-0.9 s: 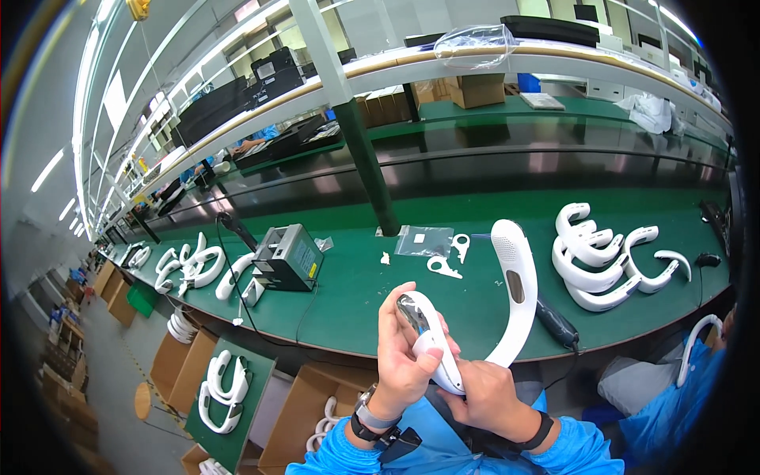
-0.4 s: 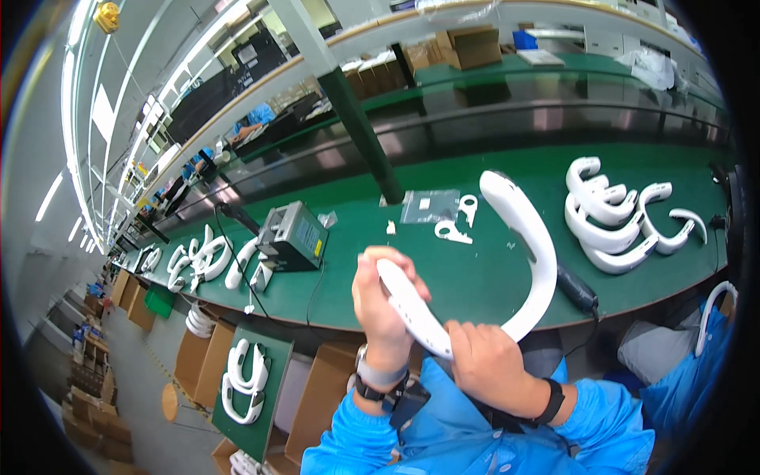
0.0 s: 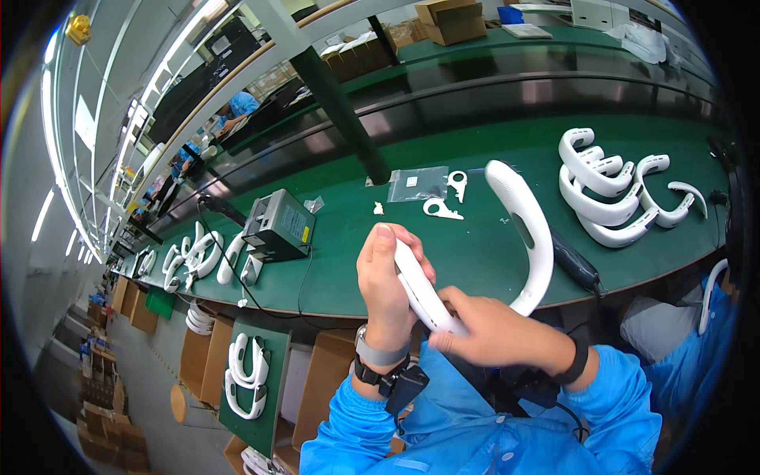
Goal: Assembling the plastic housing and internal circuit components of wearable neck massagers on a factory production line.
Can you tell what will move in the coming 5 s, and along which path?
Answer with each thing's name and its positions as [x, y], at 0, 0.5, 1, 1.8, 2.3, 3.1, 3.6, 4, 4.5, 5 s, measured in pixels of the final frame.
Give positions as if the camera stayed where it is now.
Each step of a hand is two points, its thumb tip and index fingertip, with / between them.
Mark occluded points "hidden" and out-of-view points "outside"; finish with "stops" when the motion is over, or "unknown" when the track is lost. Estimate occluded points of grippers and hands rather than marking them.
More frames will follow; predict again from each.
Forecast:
white U-shaped neck massager: [445, 325] [457, 337] [459, 343] [453, 341] [442, 336] [431, 347] [434, 356] [443, 364] [447, 368] [442, 392]
left hand: [367, 226]/[400, 241] [398, 217]/[425, 238] [412, 223]/[433, 251] [391, 223]/[428, 202] [349, 238]/[387, 210] [341, 235]/[383, 213] [350, 237]/[397, 218] [364, 239]/[413, 241] [363, 263]/[411, 252] [303, 284]/[368, 224]
right hand: [435, 323]/[437, 307] [440, 307]/[424, 301] [444, 299]/[425, 316] [435, 323]/[428, 315] [452, 359]/[466, 332] [454, 369]/[460, 339] [457, 372]/[479, 355] [472, 373]/[477, 349] [479, 369]/[477, 351] [472, 422]/[460, 402]

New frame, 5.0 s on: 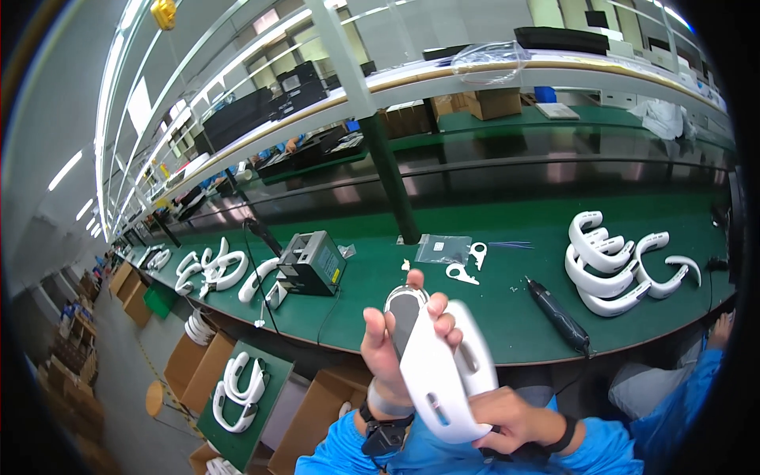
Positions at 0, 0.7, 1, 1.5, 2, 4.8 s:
white U-shaped neck massager: [451, 410] [476, 378] [461, 374] [458, 376] [437, 371] [499, 346]
left hand: [360, 308]/[417, 272] [408, 277]/[425, 274] [358, 265]/[377, 265] [358, 273]/[373, 274] [421, 355]/[422, 297] [482, 358]/[485, 342]
right hand: [468, 445]/[460, 428] [491, 347]/[465, 332] [472, 379]/[447, 371] [472, 373]/[446, 353] [450, 420]/[446, 380] unknown

